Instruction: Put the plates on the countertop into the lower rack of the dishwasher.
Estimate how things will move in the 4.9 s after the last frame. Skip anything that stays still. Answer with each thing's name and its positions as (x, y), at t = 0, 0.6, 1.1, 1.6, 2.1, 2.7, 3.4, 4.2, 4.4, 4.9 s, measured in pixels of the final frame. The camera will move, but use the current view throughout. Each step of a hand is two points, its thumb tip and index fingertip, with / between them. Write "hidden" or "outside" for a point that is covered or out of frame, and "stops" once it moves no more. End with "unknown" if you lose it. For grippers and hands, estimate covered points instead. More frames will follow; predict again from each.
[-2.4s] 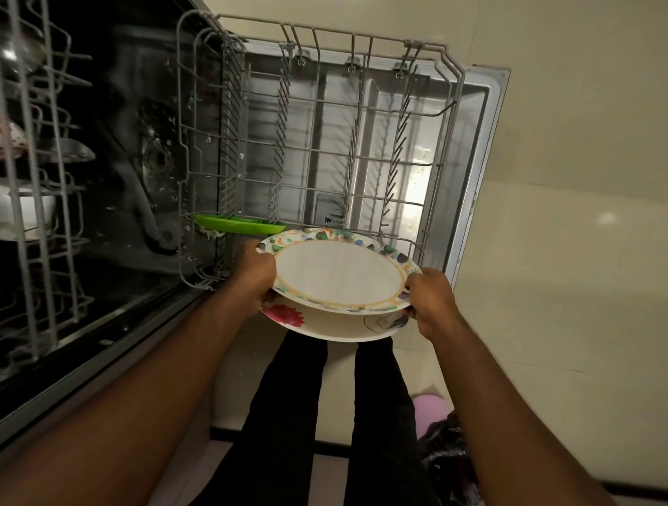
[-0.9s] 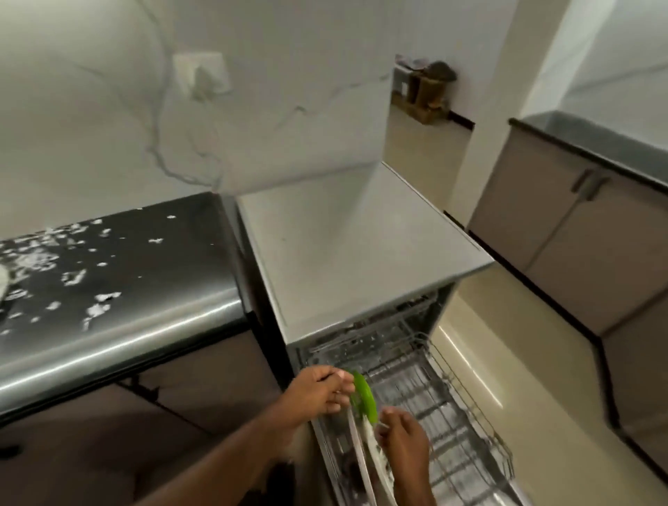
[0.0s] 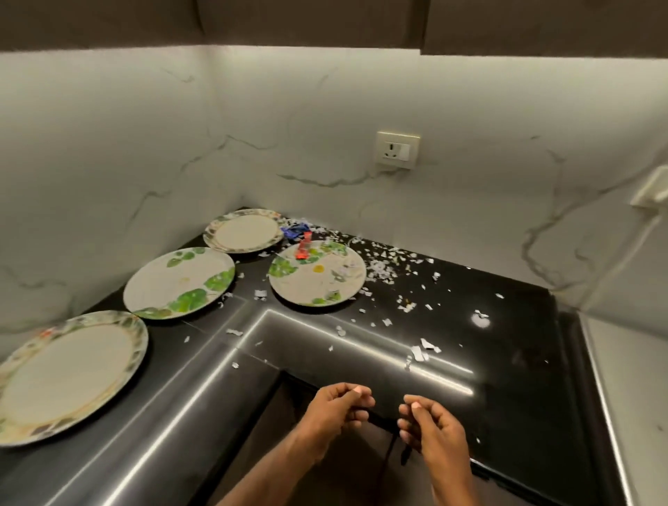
white plate with green leaves: (317, 273) (317, 273) (315, 283) (314, 276) (324, 262) (395, 255) (354, 263) (461, 336) (522, 380) outside
left hand: (362, 393)/(371, 397) (313, 324)/(325, 330) (308, 300)/(304, 307) (304, 281)/(302, 282) (308, 238)/(309, 241) (320, 226)/(323, 230) (314, 206)/(337, 219) (418, 284)/(428, 284) (486, 325)/(502, 326) outside
right hand: (413, 408)/(403, 404) (383, 325)/(374, 324) (389, 304)/(381, 302) (372, 293)/(364, 291) (334, 280)/(338, 252) (388, 251)/(404, 244) (363, 274)/(356, 251) (504, 379)/(556, 393) (592, 474)/(621, 476) outside

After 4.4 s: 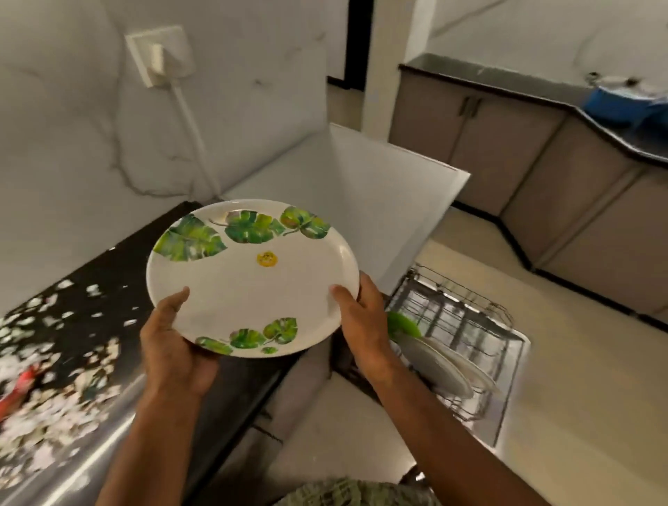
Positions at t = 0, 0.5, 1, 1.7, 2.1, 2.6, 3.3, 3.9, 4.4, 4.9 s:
white plate with green leaves: (253, 278) (474, 241) (536, 262) (493, 320) (491, 329) (527, 294) (491, 308) (475, 327) (472, 314) (474, 317)
left hand: (190, 292)/(200, 275) (414, 246)/(410, 237) (480, 253)/(477, 247) (453, 307)/(457, 302) (457, 318)/(457, 309) (480, 328)/(470, 323) (466, 293)/(473, 292) (455, 313)/(462, 298) (445, 310)/(450, 291) (441, 317)/(441, 314)
right hand: (332, 288)/(336, 269) (525, 269)/(527, 253) (585, 298)/(584, 286) (524, 349)/(533, 345) (523, 353)/(530, 350) (553, 307)/(549, 303) (511, 313)/(506, 303) (501, 350)/(493, 338) (502, 360)/(509, 361) (491, 386)/(495, 393)

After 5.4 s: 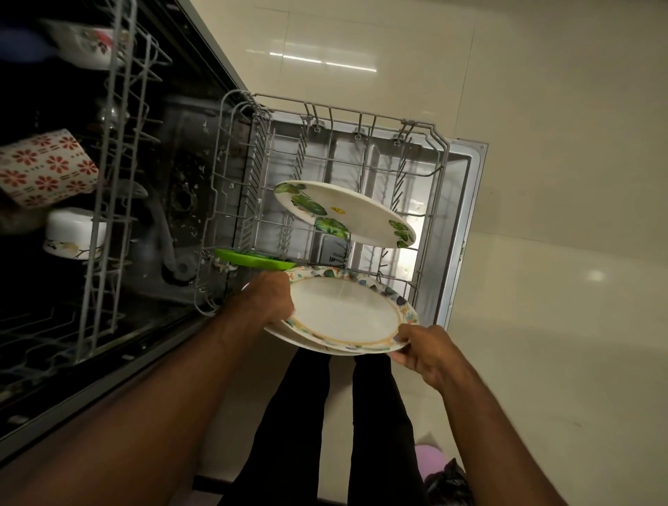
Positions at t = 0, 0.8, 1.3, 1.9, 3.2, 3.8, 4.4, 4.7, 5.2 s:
plate with multicoloured patterned rim: (344, 310) (550, 133) (396, 152) (385, 177) (379, 171) stops
white plate with red flowers: (308, 341) (308, 341) (308, 341) (308, 341) (315, 321) (355, 326) (341, 292) (336, 295) (336, 295)
left hand: (291, 311)/(279, 290) (361, 193)/(359, 137) (327, 114)/(338, 115) (330, 149)/(341, 148) (252, 318)/(247, 323) (292, 342)/(295, 342) (282, 287)/(282, 291) (266, 282)/(269, 301) (258, 332)/(271, 350)
right hand: (398, 341)/(397, 337) outside/(655, 127) (488, 167)/(477, 140) (461, 187)/(442, 177) (375, 350)/(374, 343) (432, 348)/(429, 349) (412, 299)/(407, 300) (429, 293)/(421, 314) (403, 309)/(391, 331)

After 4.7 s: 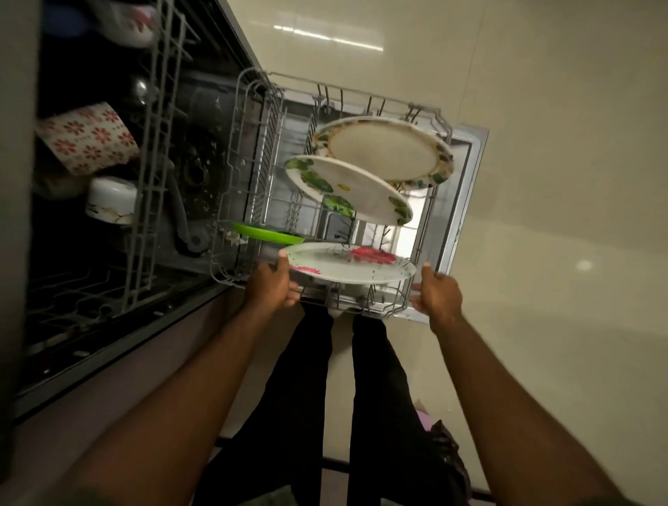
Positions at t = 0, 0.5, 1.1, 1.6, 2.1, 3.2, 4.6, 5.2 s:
left hand: (282, 251)/(283, 269) (289, 282)/(299, 297) (61, 430)/(128, 403) outside outside outside outside outside
right hand: (428, 265)/(420, 283) (408, 269)/(397, 287) (127, 307)/(145, 342) outside outside outside unknown

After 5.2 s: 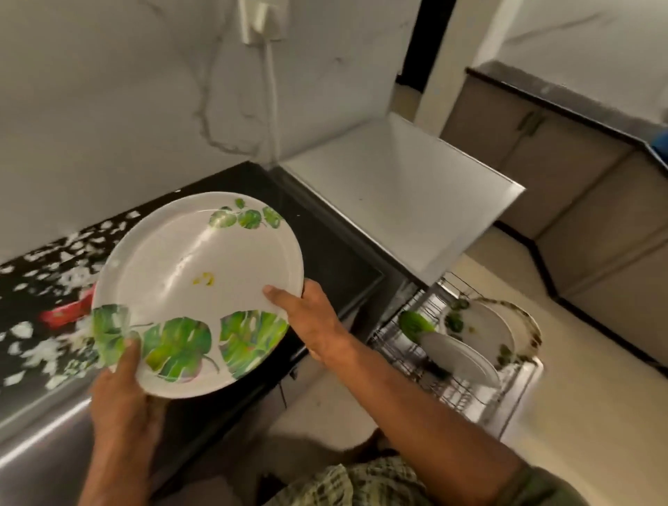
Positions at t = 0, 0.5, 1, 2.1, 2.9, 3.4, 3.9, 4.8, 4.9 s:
white plate with green leaves: (197, 294) (374, 250) (497, 270) (621, 272) (549, 297) (530, 307) (528, 310) (535, 305) (535, 305)
left hand: (136, 337)/(140, 329) (308, 285)/(304, 275) (424, 277)/(415, 278) (624, 253)/(620, 260) (531, 278)/(546, 281) (514, 288)/(527, 292) (514, 289)/(527, 281) (554, 297)/(554, 283) (559, 293)/(559, 279)
right hand: (266, 290)/(267, 285) (430, 268)/(423, 266) (548, 296)/(542, 294) (632, 297)/(633, 284) (574, 313)/(569, 307) (557, 323)/(548, 318) (547, 337)/(549, 330) (584, 319)/(581, 309) (584, 312)/(580, 303)

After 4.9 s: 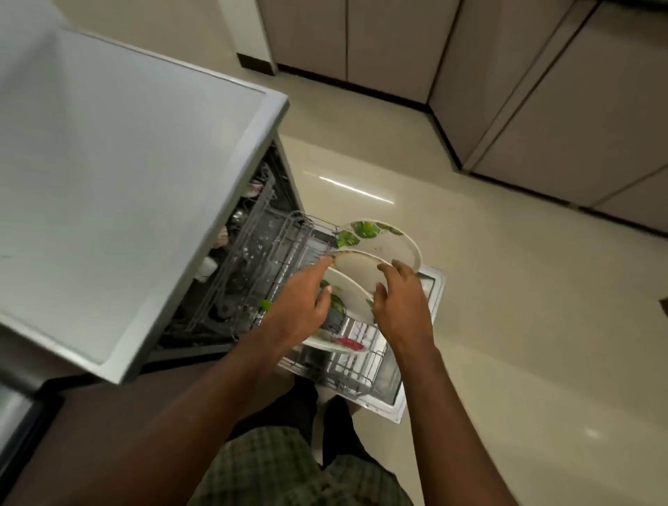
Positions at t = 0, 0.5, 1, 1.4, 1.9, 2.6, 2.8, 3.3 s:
left hand: (329, 286)/(333, 256) (187, 333)/(183, 294) outside outside outside outside outside outside
right hand: (380, 287)/(381, 267) (222, 296)/(213, 267) outside outside outside outside outside outside

